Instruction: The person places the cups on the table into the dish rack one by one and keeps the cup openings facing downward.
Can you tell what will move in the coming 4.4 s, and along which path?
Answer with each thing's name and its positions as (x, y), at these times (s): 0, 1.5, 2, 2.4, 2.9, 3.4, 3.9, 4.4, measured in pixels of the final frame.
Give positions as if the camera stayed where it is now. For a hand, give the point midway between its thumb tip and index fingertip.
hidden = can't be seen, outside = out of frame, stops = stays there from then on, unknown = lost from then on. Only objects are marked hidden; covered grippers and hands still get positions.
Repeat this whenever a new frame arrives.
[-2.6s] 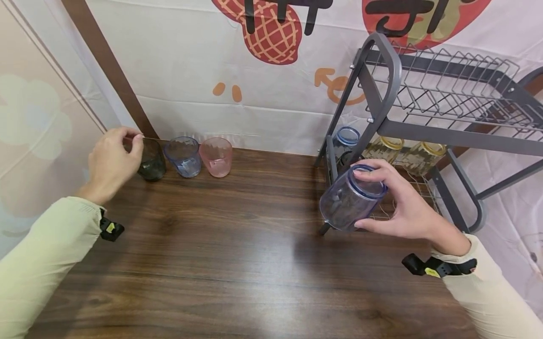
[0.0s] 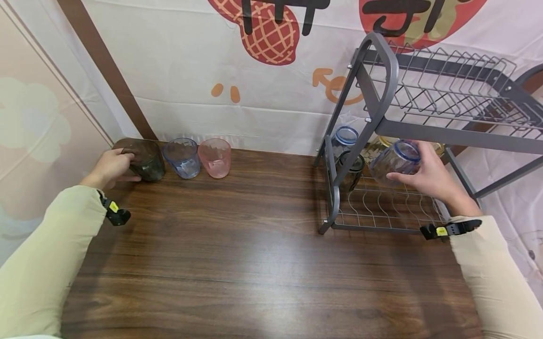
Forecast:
translucent blue cup: (395, 164) (388, 173) stops
smoky dark gray cup: (145, 160) (145, 160) (145, 160) (145, 160) (143, 159) (140, 159) (133, 155) (128, 144)
left hand: (123, 152) (123, 152) (124, 152) (123, 153) (123, 153) (121, 151) (114, 145) (111, 135)
right hand: (387, 158) (378, 168) (378, 168) (379, 162) (383, 157) (386, 152) (385, 154) (382, 160)

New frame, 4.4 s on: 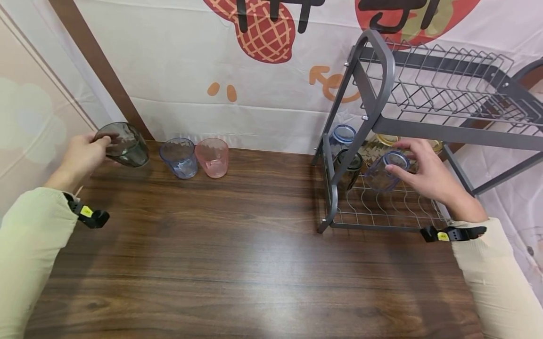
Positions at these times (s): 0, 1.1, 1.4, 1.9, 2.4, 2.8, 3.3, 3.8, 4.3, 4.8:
smoky dark gray cup: (124, 144) (159, 135) (172, 140) (193, 152) (213, 163) (228, 175) (238, 181) (248, 183) (258, 191) (271, 198)
left hand: (107, 136) (146, 125) (156, 127) (183, 136) (203, 142) (217, 150) (227, 159) (230, 167) (240, 177) (252, 190)
right hand: (379, 158) (370, 173) (365, 178) (358, 184) (345, 192) (335, 196) (317, 195) (302, 184) (289, 179) (276, 181)

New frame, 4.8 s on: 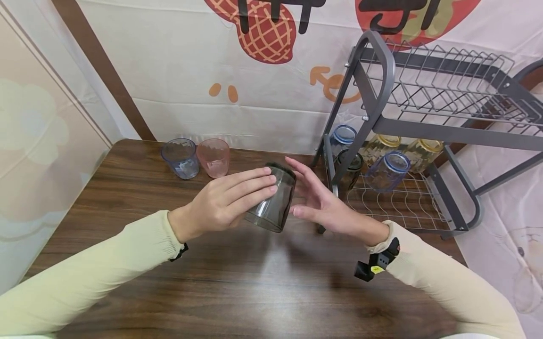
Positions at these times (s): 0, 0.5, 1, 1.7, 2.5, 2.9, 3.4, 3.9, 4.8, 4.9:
smoky dark gray cup: (271, 198) (279, 202) (282, 202) (283, 202) (287, 201) (290, 198) (293, 198) (301, 200) (330, 195) (334, 195)
left hand: (253, 190) (260, 197) (264, 197) (265, 204) (264, 210) (265, 219) (248, 201) (231, 189) (190, 149) (186, 145)
right hand: (277, 181) (271, 186) (274, 192) (273, 193) (275, 198) (278, 198) (280, 198) (288, 201) (320, 195) (323, 195)

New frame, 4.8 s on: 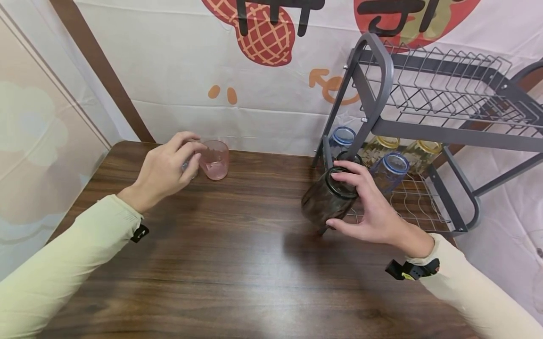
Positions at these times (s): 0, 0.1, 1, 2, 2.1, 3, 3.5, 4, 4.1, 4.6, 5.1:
smoky dark gray cup: (329, 197) (333, 197) (374, 184) (413, 163) (417, 161) (437, 161) (430, 170) (424, 173) stops
left hand: (190, 150) (185, 147) (154, 137) (164, 151) stops
right hand: (319, 197) (322, 197) (367, 181) (407, 156) (408, 152) (433, 147) (422, 159) (415, 164) (415, 164) (419, 165) (420, 166)

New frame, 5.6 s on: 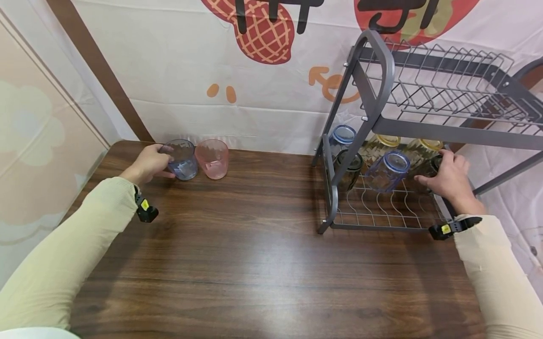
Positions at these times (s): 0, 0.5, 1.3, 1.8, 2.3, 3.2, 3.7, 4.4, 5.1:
translucent blue cup: (181, 159) (179, 158) (169, 157) (167, 154) (165, 154) (176, 155) (191, 156) (214, 167) (233, 174)
left hand: (161, 154) (160, 153) (148, 152) (145, 146) (144, 142) (155, 136) (169, 139) (191, 156) (216, 167)
right hand: (420, 163) (421, 156) (403, 149) (399, 151) (392, 153) (368, 175) (357, 183) (337, 191) (310, 190)

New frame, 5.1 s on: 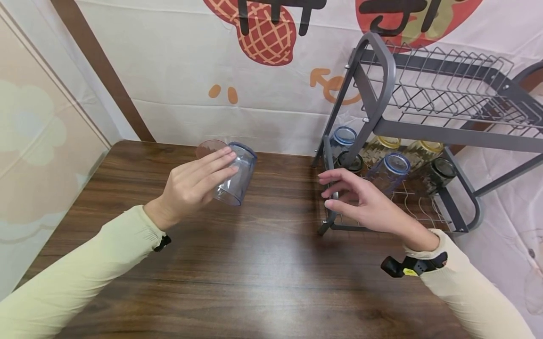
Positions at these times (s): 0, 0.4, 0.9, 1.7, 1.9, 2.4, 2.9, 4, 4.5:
translucent blue cup: (235, 174) (252, 181) (267, 183) (281, 189) (281, 189) (284, 190) (286, 191) (291, 190) (295, 191)
left hand: (219, 168) (238, 179) (253, 182) (265, 190) (266, 192) (266, 198) (265, 202) (260, 208) (249, 203)
right hand: (312, 190) (302, 184) (286, 177) (273, 181) (273, 183) (273, 187) (273, 190) (279, 194) (286, 195)

